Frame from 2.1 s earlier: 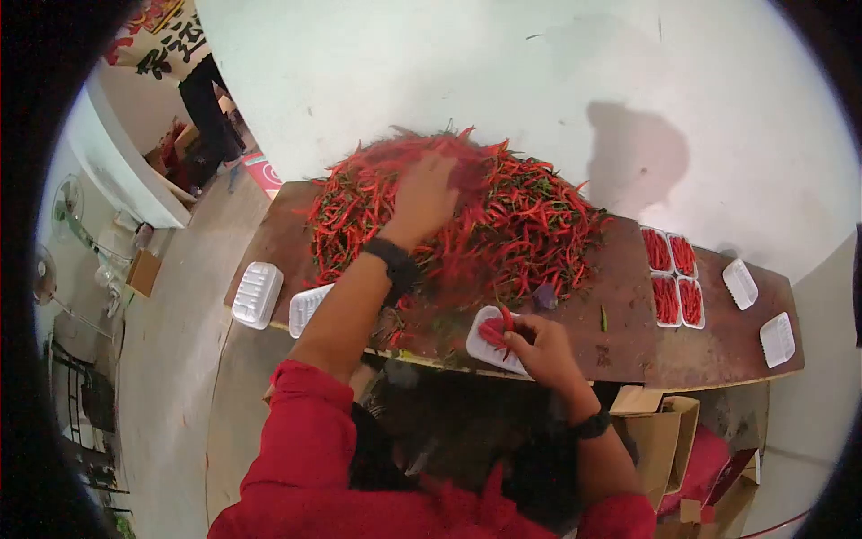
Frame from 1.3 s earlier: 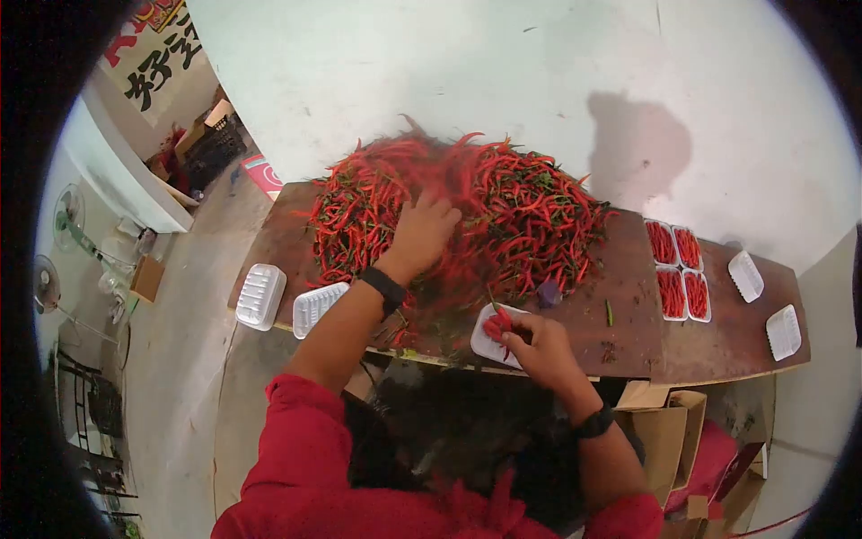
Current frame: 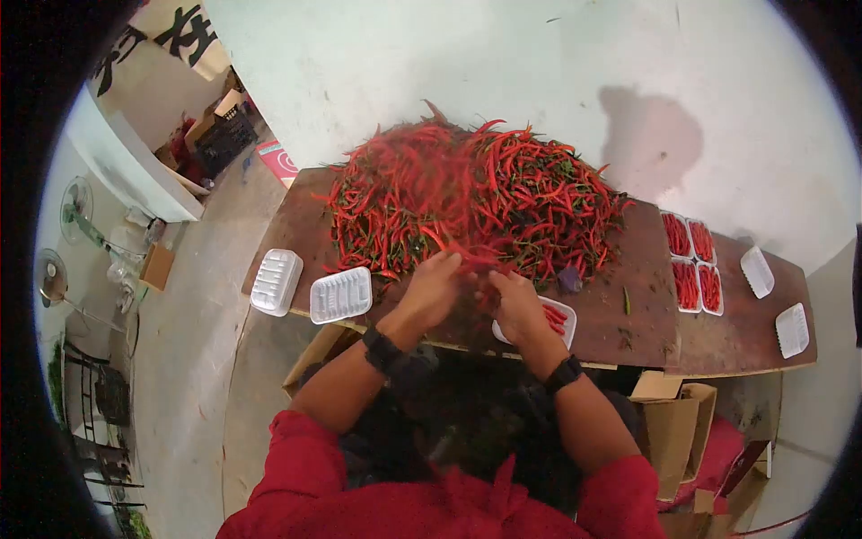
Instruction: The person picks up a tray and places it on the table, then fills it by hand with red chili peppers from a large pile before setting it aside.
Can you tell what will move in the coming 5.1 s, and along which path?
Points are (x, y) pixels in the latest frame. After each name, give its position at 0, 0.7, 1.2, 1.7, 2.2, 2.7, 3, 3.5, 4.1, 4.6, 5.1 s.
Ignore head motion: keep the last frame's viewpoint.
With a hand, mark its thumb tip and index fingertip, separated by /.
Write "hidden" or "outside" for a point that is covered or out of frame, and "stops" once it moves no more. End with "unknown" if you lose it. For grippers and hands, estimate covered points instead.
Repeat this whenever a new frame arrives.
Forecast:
bunch of red chili peppers: (493, 269) (494, 254) (527, 251) (538, 260) (537, 267) (522, 278) (512, 307) (560, 292) (542, 300) (569, 303) (765, 402)
red chili pepper: hidden hidden hidden hidden hidden hidden hidden hidden (524, 265) (542, 307) (754, 394)
left hand: (457, 257)/(471, 253) (464, 243)/(468, 239) (483, 133)/(478, 122) (492, 143)/(486, 129) (483, 154)/(482, 148) (473, 228)/(470, 237) (489, 307)/(484, 305) (489, 232)/(497, 217) (508, 282)/(509, 268) (487, 316)/(489, 311) (486, 293)/(478, 308)
right hand: (489, 272)/(479, 266) (491, 251)/(487, 253) (529, 248)/(515, 244) (536, 251)/(525, 250) (531, 260)/(520, 260) (522, 261)/(511, 270) (505, 291)/(498, 298) (566, 276)/(550, 281) (540, 283)/(531, 292) (566, 291)/(556, 299) (769, 389)/(764, 386)

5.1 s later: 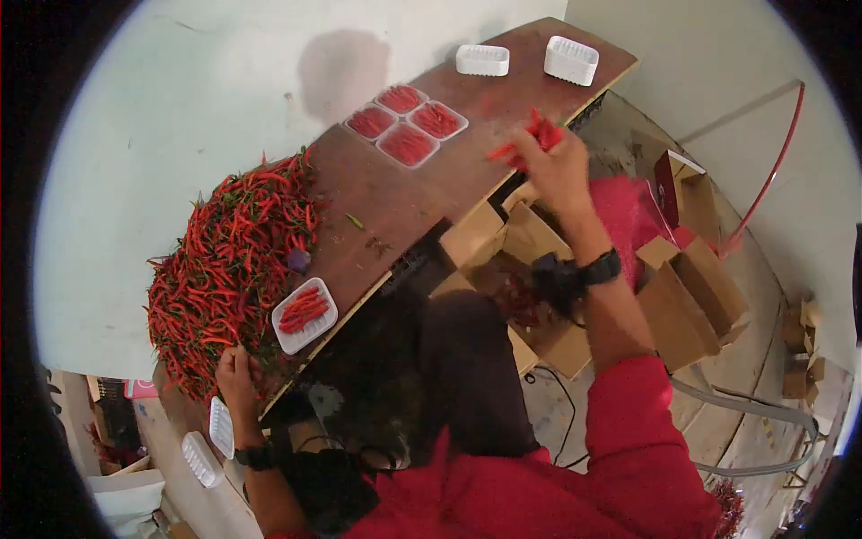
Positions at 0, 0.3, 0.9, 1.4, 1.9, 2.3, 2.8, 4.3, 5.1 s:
dark red chili pepper: hidden hidden hidden hidden (264, 308) (389, 206) hidden hidden hidden
left hand: (237, 346)/(246, 358) (272, 351)/(275, 364) (235, 360)/(229, 355) (244, 312)/(236, 305) (261, 320)/(259, 313) (229, 333)/(226, 331) (248, 347)/(239, 344) (286, 373)/(290, 371) (297, 383)/(293, 373)
right hand: (509, 129)/(516, 131) (545, 198)/(560, 187) (221, 361)/(230, 349) (266, 332)/(272, 325) (265, 305)/(266, 300) (380, 194)/(386, 189) (459, 179)/(465, 163) (307, 344)/(302, 334) (311, 343)/(308, 335)

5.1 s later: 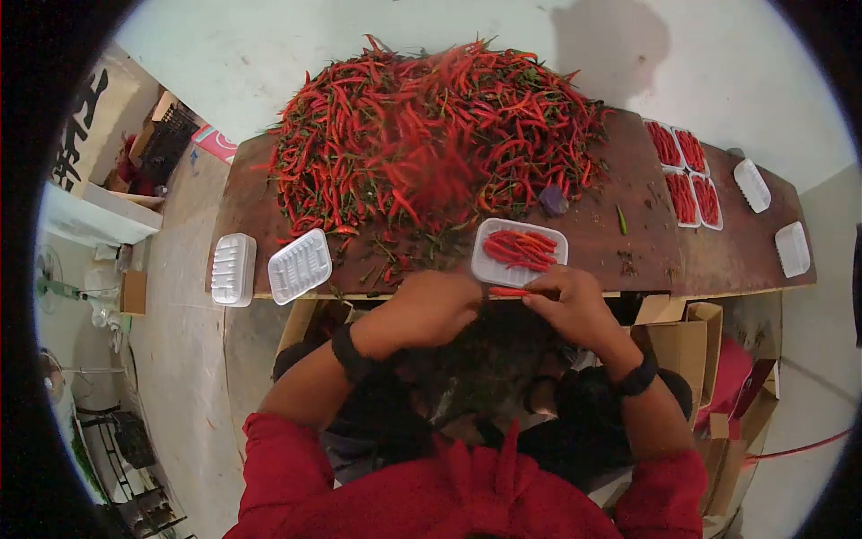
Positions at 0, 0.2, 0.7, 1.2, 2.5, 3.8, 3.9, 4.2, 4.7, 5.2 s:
red chili pepper: (506, 291) (507, 287) (518, 268) (519, 263) (517, 260) hidden hidden hidden hidden hidden
long red chili pepper: hidden hidden hidden hidden hidden (437, 221) (451, 222) (501, 245) (503, 252) (517, 269)
left hand: (472, 317)/(472, 302) (489, 290)/(489, 273) (497, 271)/(501, 261) (497, 267)/(498, 256) (494, 263)/(494, 255) (428, 226)/(420, 215) (441, 232)/(432, 221) (491, 267)/(488, 273) (506, 268)/(496, 274) (498, 267)/(498, 252)
right hand: (533, 301)/(532, 288) (525, 297)/(524, 285) (540, 270)/(543, 257) (540, 270)/(541, 254) (540, 265)/(540, 253) (518, 269)/(519, 256) (508, 276)/(505, 261) (502, 270)/(501, 256) (513, 274)/(514, 253) (537, 283)/(536, 270)

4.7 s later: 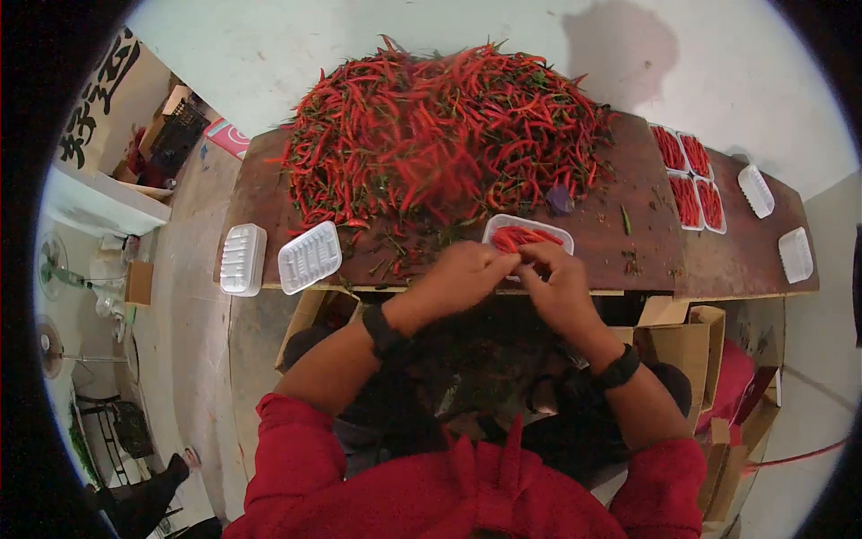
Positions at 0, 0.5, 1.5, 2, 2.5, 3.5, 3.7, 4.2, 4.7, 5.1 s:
long red chili pepper: (510, 247) (524, 264) (529, 266) (529, 264) (523, 265) hidden hidden hidden hidden hidden
red chili pepper: hidden hidden hidden hidden hidden (499, 296) (498, 291) (511, 288) (518, 283) (523, 267)
left hand: (513, 261)/(503, 268) (505, 261)/(505, 247) (511, 264)/(513, 249) (512, 262)/(510, 251) (434, 210)/(432, 195) (475, 302)/(477, 292) (477, 296)/(476, 288) (457, 315)/(458, 305) (506, 290)/(510, 277) (501, 269)/(500, 265)
right hand: (519, 267)/(521, 247) (543, 278)/(541, 266) (547, 278)/(551, 267) (547, 277)/(552, 264) (551, 267)/(557, 258) (516, 283)/(512, 282) (517, 282)/(513, 281) (528, 291)/(528, 292) (526, 282)/(523, 282) (544, 274)/(548, 260)

